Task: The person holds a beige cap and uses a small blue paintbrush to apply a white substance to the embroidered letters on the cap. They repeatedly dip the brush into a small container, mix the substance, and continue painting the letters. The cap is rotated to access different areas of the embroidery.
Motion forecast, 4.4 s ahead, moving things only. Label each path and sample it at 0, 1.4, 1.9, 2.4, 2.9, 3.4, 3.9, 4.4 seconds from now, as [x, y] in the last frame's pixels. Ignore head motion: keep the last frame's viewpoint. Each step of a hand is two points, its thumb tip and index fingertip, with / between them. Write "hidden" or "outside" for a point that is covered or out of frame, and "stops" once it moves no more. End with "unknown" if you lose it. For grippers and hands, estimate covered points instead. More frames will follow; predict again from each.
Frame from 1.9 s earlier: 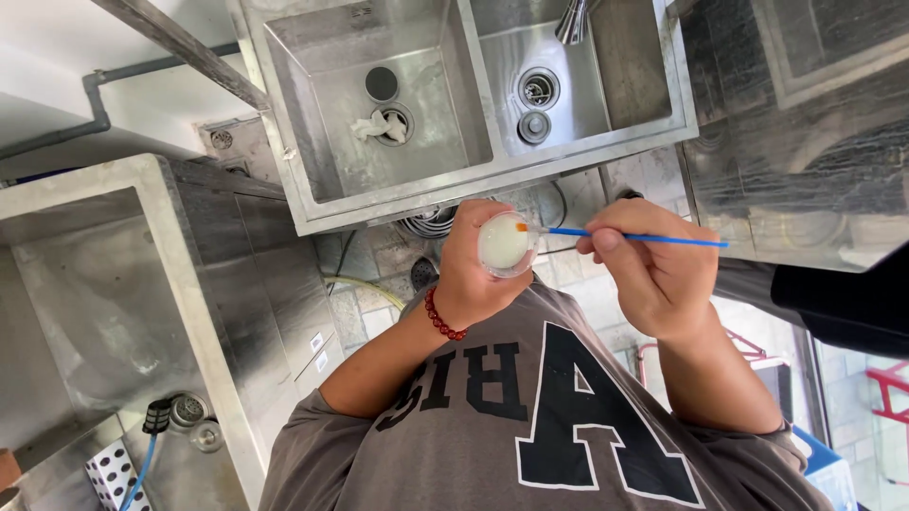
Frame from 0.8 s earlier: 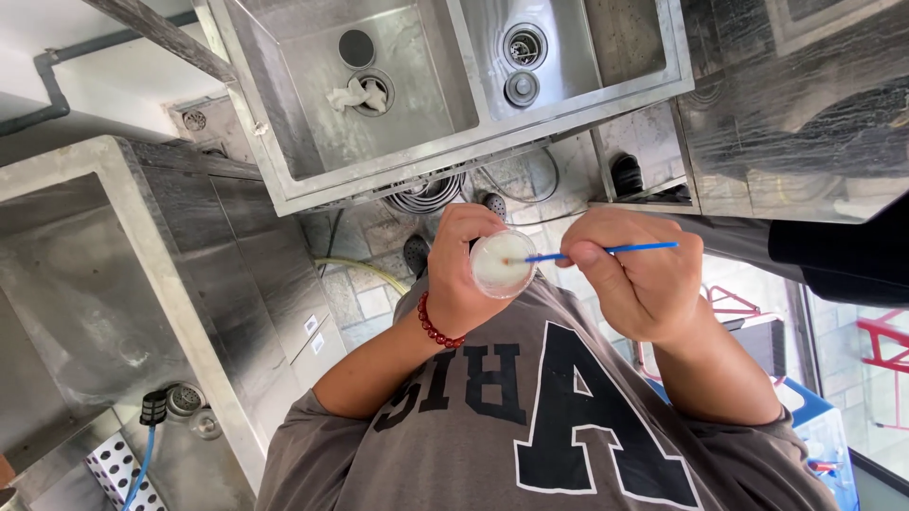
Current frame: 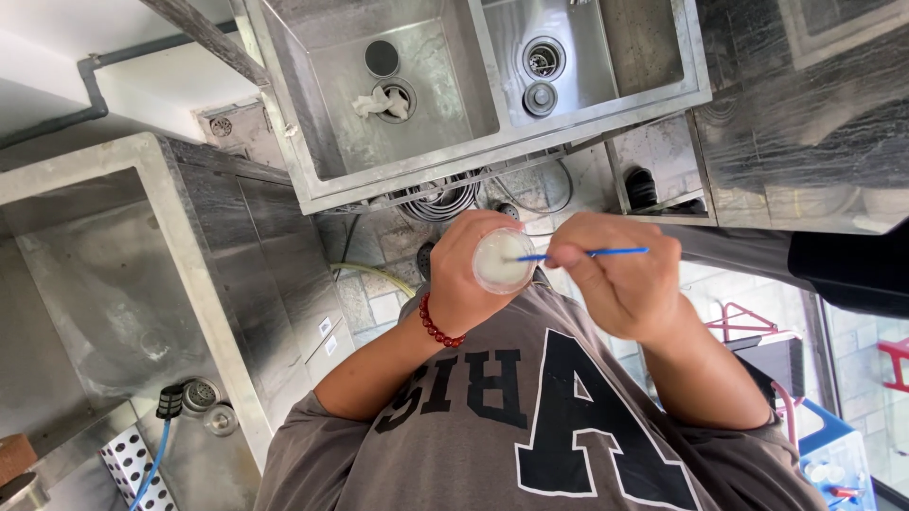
small blue paintbrush: [575, 254] [604, 247] [608, 253] [596, 261] [593, 257] [593, 260] [587, 265] [582, 267]
left hand: [536, 260]/[514, 228] [517, 271]/[499, 221] [526, 256]/[501, 216] [529, 256]/[498, 224] [525, 252]/[493, 225] [524, 250]/[487, 228] [527, 251]/[483, 232] [526, 255]/[483, 237]
right hand: [549, 247]/[553, 246] [603, 248]/[583, 246] [616, 244]/[593, 242] [605, 250]/[584, 251] [596, 254]/[578, 254] [594, 255]/[575, 252] [594, 258]/[574, 257] [585, 262]/[567, 260]

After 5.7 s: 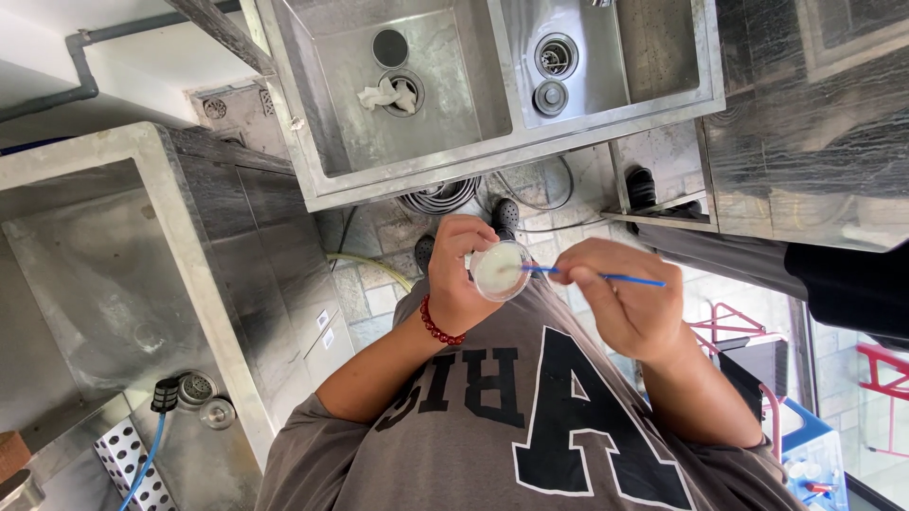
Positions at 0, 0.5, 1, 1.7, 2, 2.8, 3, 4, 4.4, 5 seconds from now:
small clear cup of white substance: [500, 271] [508, 269] [504, 268] [502, 269] [497, 267] [493, 266] [492, 265] [498, 272] [495, 260] [499, 252]
small blue paintbrush: [584, 275] [594, 267] [584, 279] [589, 293] [587, 283] [578, 265] [578, 270] [578, 282] stops
left hand: [535, 262]/[490, 240] [537, 263]/[495, 240] [537, 263]/[495, 240] [534, 257]/[506, 236] [532, 254]/[504, 236] [526, 256]/[492, 229] [524, 256]/[492, 229] [533, 266]/[505, 238] [527, 261]/[494, 225] [520, 256]/[494, 220]
right hand: [572, 266]/[566, 265] [583, 269]/[578, 267] [569, 282]/[567, 275] [584, 286]/[581, 279] [582, 281]/[576, 278] [580, 260]/[565, 257] [580, 264]/[563, 263] [575, 275]/[561, 270] [593, 269]/[576, 266] [588, 268]/[570, 267]

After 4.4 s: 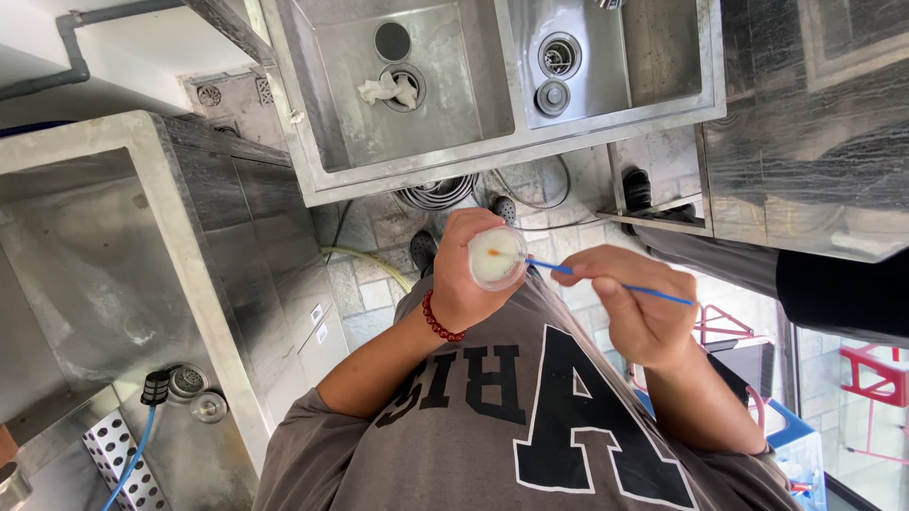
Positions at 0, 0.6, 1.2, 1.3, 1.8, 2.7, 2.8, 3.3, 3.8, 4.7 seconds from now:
small blue paintbrush: [591, 277] [584, 276] [586, 276] [593, 269] [586, 263] [572, 273] [584, 262] [585, 266] [575, 272] [574, 261]
right hand: [597, 269]/[580, 265] [591, 267]/[573, 266] [593, 269]/[574, 265] [598, 262]/[580, 259] [589, 264]/[571, 261] [570, 265]/[563, 265] [576, 253]/[571, 253] [569, 259]/[569, 257] [563, 262]/[563, 261] [564, 247]/[563, 249]

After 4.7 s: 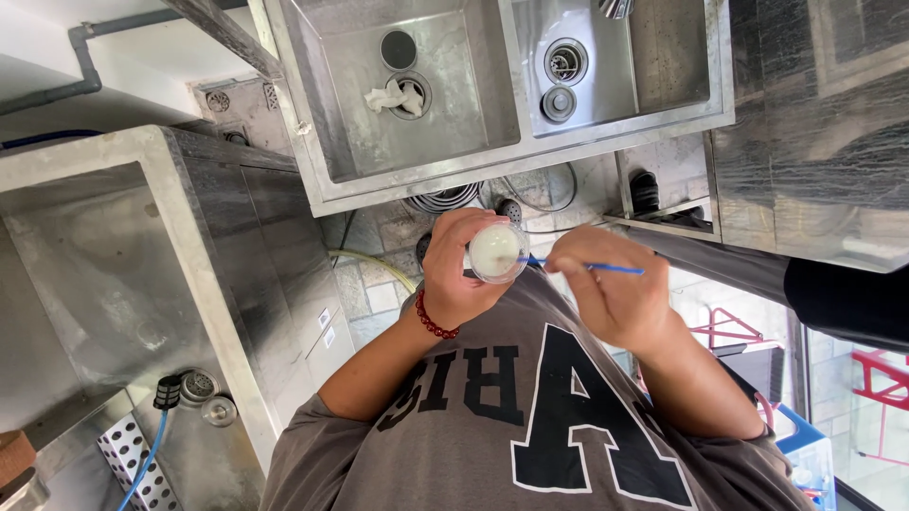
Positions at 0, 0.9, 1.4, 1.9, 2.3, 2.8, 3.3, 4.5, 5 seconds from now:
small clear cup of white substance: [497, 251] [525, 204] [539, 159] [538, 157] [562, 148] stops
small blue paintbrush: [572, 264] [575, 199] [570, 151] [573, 146] [571, 149] [566, 137] [574, 140] [586, 120] [588, 127]
beige embroidered cap: hidden hidden hidden hidden hidden outside hidden [514, 145] [478, 170]
left hand: [523, 254]/[494, 221] [527, 215]/[527, 180] [539, 175]/[533, 144] [542, 172]/[529, 146] [548, 172]/[528, 120] outside unknown
right hand: [563, 250]/[561, 252] [575, 197]/[572, 195] [571, 152]/[567, 147] [575, 145]/[573, 144] [575, 147]/[571, 145] [571, 134]/[568, 132] [573, 136]/[569, 135] [588, 113]/[581, 114] [583, 119]/[578, 119]

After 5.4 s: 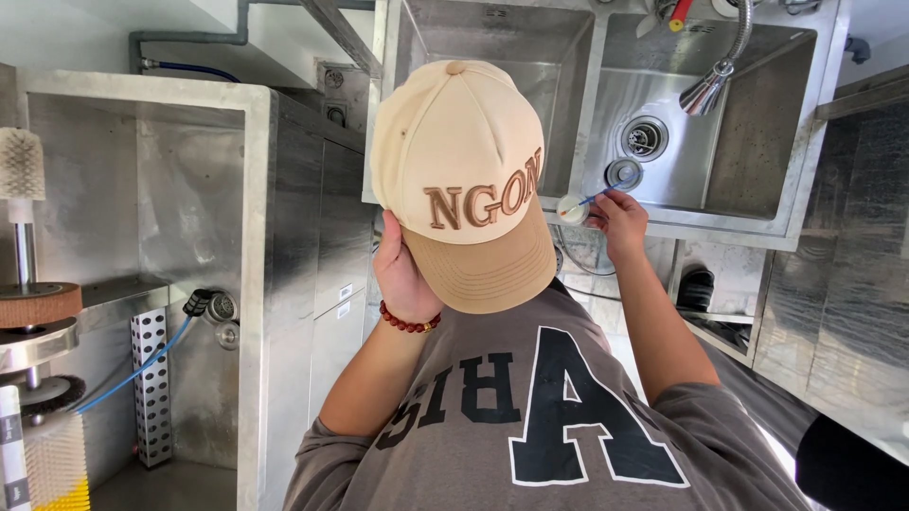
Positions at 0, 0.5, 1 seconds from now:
small blue paintbrush: [595, 197] [609, 172] [634, 129]
beige embroidered cap: [463, 185] [462, 182] [451, 164]
left hand: [387, 215]/[423, 185] [384, 211]/[423, 178] [429, 212]/[422, 174]
right hand: [602, 196]/[604, 191] [610, 195]/[609, 192] [561, 244]/[574, 214]

